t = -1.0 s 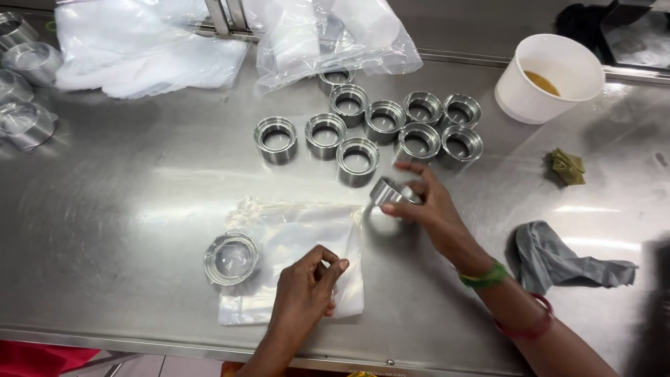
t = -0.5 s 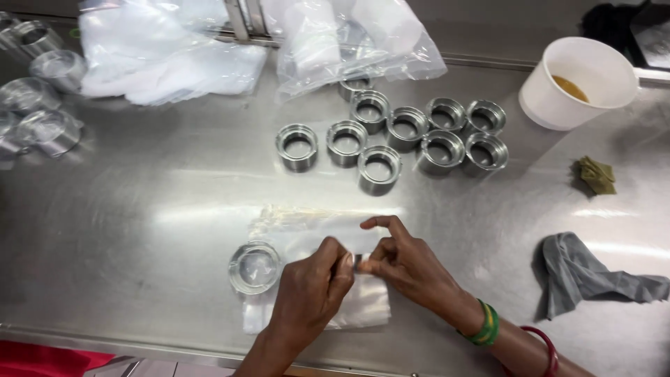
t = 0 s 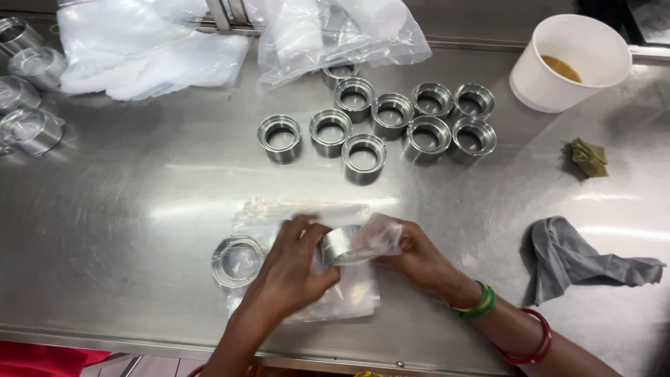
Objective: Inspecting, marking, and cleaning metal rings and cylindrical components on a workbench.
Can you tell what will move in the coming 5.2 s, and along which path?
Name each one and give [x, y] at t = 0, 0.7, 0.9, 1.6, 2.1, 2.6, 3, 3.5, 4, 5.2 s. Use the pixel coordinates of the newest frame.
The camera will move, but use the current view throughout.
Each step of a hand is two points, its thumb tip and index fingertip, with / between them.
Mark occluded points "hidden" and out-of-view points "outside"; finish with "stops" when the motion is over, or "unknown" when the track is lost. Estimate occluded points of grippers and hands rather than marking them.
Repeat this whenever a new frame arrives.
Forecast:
steel threaded ring: [340, 246] [327, 213] [236, 193] [193, 159] stops
steel threaded ring: [280, 137] [280, 137] [280, 137] [335, 181] [423, 230] [356, 253] [371, 221] [355, 224] [376, 216] [246, 166]
steel threaded ring: [330, 132] [330, 132] [330, 132] [330, 132] [330, 132] [330, 132] [330, 132] [330, 132] [330, 132] [399, 221]
small clear plastic bag: [361, 241] [327, 213] [236, 195] [193, 159] stops
small clear plastic bag: hidden hidden hidden hidden [312, 252] [312, 258] [350, 220] [370, 237] [374, 216] [246, 166]
left hand: [343, 267]/[337, 237] [374, 312]/[357, 256] [359, 298]/[354, 274] [351, 272]/[329, 279] [348, 277]/[335, 275] [328, 248]/[328, 257] [362, 220]/[356, 231] [351, 244]/[335, 230] [362, 255]/[355, 231] [346, 251]/[343, 258]
right hand: [364, 261]/[362, 248] [308, 198]/[323, 178] [208, 178]/[231, 167] [324, 213]/[305, 178] [402, 267]/[393, 215] [349, 247]/[358, 213] [346, 255]/[348, 225] [379, 257]/[370, 245] [371, 221]/[385, 193] [374, 243]/[383, 196]

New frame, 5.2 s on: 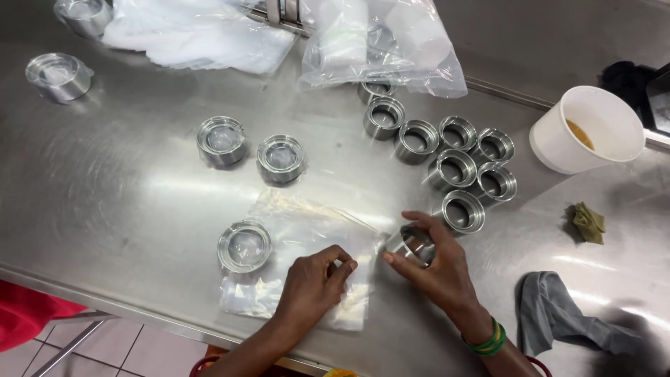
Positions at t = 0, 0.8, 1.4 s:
steel threaded ring: [411, 246] [385, 256] [368, 241]
small clear plastic bag: [314, 257] [383, 256] [368, 244]
left hand: [354, 265]/[349, 271] [390, 269]/[375, 241] [387, 269]/[358, 244]
right hand: [385, 263]/[401, 219] [370, 274]/[372, 245] [367, 289]/[383, 235]

